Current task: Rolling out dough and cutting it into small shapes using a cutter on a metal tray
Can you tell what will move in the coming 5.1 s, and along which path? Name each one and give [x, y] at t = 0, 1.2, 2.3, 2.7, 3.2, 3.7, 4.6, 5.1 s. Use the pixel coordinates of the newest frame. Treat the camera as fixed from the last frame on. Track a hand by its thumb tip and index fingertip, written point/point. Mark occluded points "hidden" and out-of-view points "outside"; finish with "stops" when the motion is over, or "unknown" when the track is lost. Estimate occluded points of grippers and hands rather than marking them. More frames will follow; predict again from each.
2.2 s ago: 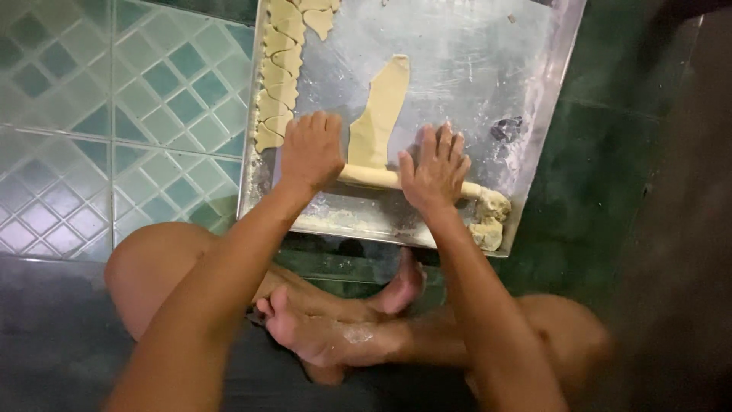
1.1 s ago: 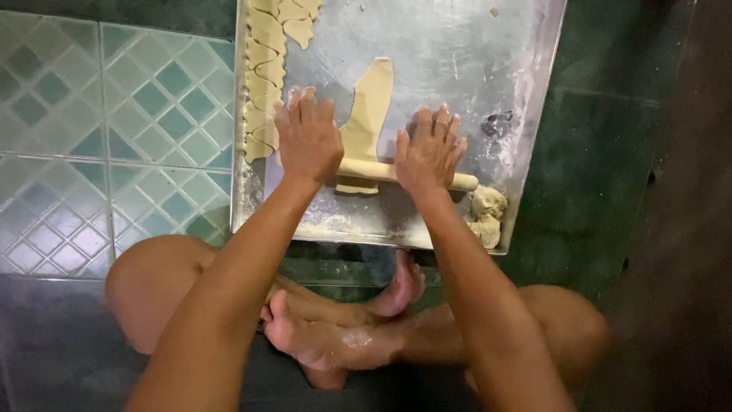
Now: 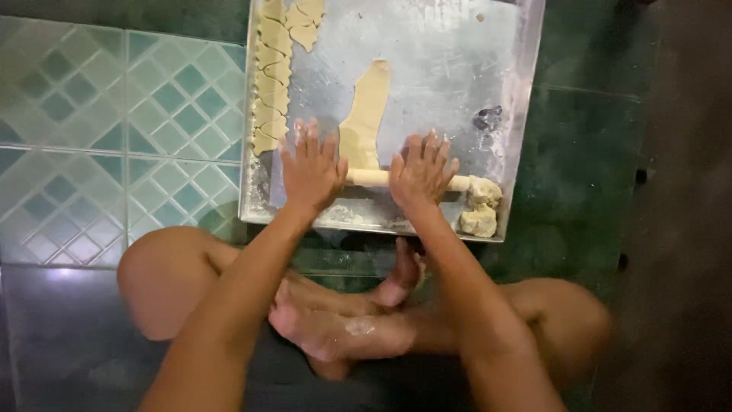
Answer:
wooden rolling pin: [377, 179] [377, 188] [382, 155] [380, 185] [379, 186] [381, 186] [383, 185] [382, 172]
left hand: [344, 161]/[330, 137] [347, 189]/[330, 163] [347, 123]/[337, 98] [349, 181]/[336, 157] [346, 189]/[336, 163] [349, 185]/[335, 158] [336, 154]/[335, 122] [334, 144]/[330, 113]
right hand: [396, 157]/[414, 139] [389, 182]/[408, 163] [395, 123]/[410, 108] [391, 180]/[405, 161] [385, 189]/[400, 165] [384, 168]/[395, 150] [387, 159]/[400, 135] [385, 145]/[398, 121]

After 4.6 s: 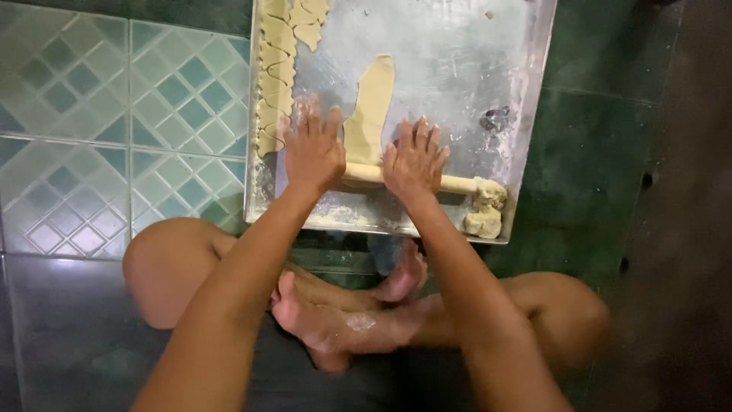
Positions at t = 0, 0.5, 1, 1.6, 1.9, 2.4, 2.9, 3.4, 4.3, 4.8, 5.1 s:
wooden rolling pin: [385, 175] [385, 162] [380, 161] [382, 165] [383, 138] [387, 151] [383, 182] [376, 193] [387, 121] [386, 103] [384, 144]
left hand: [337, 142]/[336, 108] [335, 131]/[331, 98] [336, 128]/[330, 96] [343, 134]/[330, 107] [350, 80]/[335, 52] [346, 113]/[335, 87] [353, 184]/[335, 156] [336, 202]/[329, 167] [353, 80]/[342, 47] [355, 38]/[346, 13] [351, 120]/[338, 94]
right hand: [390, 148]/[405, 123] [388, 133]/[403, 108] [386, 131]/[404, 107] [386, 138]/[405, 115] [389, 88]/[411, 65] [390, 115]/[410, 93] [380, 180]/[401, 157] [372, 206]/[392, 172] [384, 90]/[410, 60] [392, 54]/[415, 25] [381, 126]/[396, 106]

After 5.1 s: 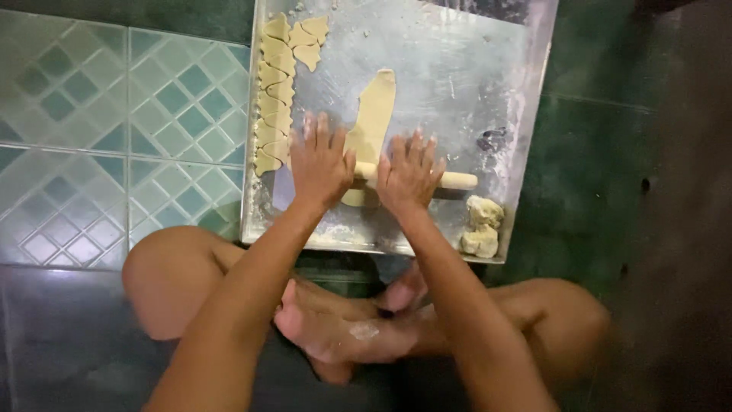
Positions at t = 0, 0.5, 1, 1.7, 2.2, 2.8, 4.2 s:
wooden rolling pin: [384, 174] [385, 187] [392, 147] [393, 119] [391, 165] [385, 195] [448, 107]
long flat dough strip: [368, 135] [368, 135] [368, 135] [368, 135] [368, 135] [368, 135] [366, 157]
left hand: [353, 152]/[342, 127] [354, 217]/[344, 180] [375, 134]/[359, 101] [379, 70]/[364, 39] [368, 172]/[354, 142] [351, 210]/[340, 189] [382, 116]/[380, 116]
right hand: [381, 157]/[396, 138] [374, 210]/[395, 182] [388, 129]/[409, 104] [394, 73]/[417, 49] [385, 166]/[399, 143] [376, 214]/[391, 201] [440, 124]/[458, 126]

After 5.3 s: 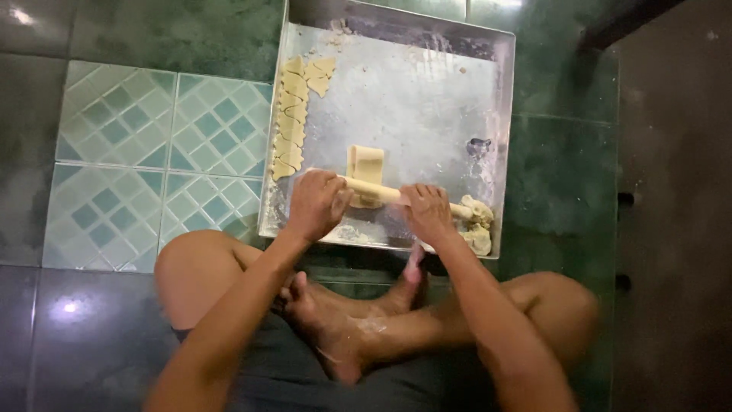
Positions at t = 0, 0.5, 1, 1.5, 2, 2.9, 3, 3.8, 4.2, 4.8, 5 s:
wooden rolling pin: [389, 196] [386, 185] [385, 165] [388, 196] [394, 183] [397, 156] [398, 166] [450, 129] [434, 142] [391, 202] [390, 196]
long flat dough strip: [365, 172] [365, 172] [365, 172] [365, 172] [365, 172] [365, 172] [365, 172] [371, 167] [368, 145] stops
left hand: [350, 192]/[344, 186] [349, 169]/[337, 168] [344, 119]/[337, 110] [351, 184]/[333, 171] [371, 178]/[351, 153] [370, 131]/[353, 114] [368, 143]/[351, 127] [377, 192]/[371, 189] [351, 58]/[345, 45] [337, 198]/[329, 200] [333, 189]/[326, 187]
right hand: [402, 207]/[401, 191] [388, 180]/[401, 159] [399, 137]/[414, 117] [394, 186]/[409, 168] [391, 174]/[406, 154] [398, 134]/[404, 121] [394, 162]/[402, 150] [446, 155]/[463, 143] [433, 164]/[450, 147] [394, 212]/[390, 195] [386, 192]/[392, 178]

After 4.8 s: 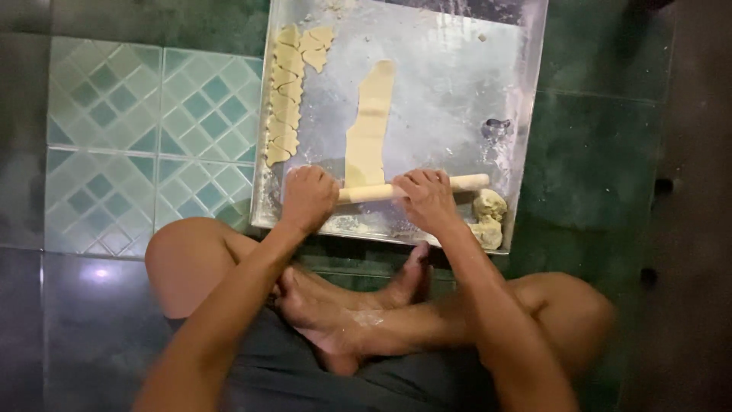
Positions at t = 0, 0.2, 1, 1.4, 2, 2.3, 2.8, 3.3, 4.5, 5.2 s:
wooden rolling pin: [396, 191] [395, 184] [394, 183] [394, 168] [397, 177] [400, 155] [397, 168] [398, 175] stops
left hand: [337, 185]/[328, 187] [334, 174]/[327, 171] [336, 167]/[331, 165] [336, 125]/[332, 121] [346, 155]/[342, 153] [347, 111]/[346, 103] [347, 145]/[345, 129] [352, 158]/[351, 147] stops
right hand: [398, 202]/[395, 183] [390, 180]/[398, 164] [399, 166]/[408, 145] [403, 130]/[415, 114] [397, 157]/[407, 138] [404, 115]/[419, 100] [384, 149]/[412, 119] [390, 143]/[409, 126] [386, 157]/[381, 145] [385, 165]/[394, 153]

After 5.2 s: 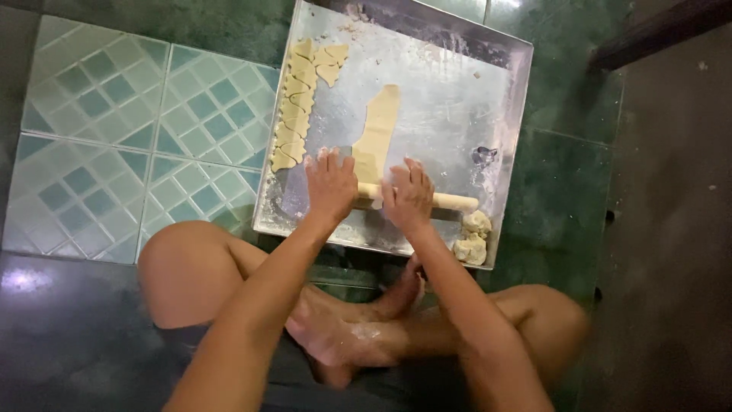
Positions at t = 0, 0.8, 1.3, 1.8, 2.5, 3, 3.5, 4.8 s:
wooden rolling pin: [395, 195] [399, 152] [390, 194] [390, 212] [370, 198] [369, 195] [366, 194] [371, 177]
left hand: [352, 172]/[349, 167] [375, 107]/[364, 90] [360, 205]/[349, 176] [332, 210]/[326, 204] [334, 172]/[323, 165] [336, 171]/[327, 159] [333, 168]/[324, 155] [344, 134]/[334, 115]
right hand: [383, 182]/[392, 171] [400, 106]/[413, 94] [384, 191]/[394, 173] [379, 216]/[381, 208] [392, 181]/[402, 162] [395, 182]/[405, 161] [392, 178]/[406, 158] [398, 145]/[416, 124]

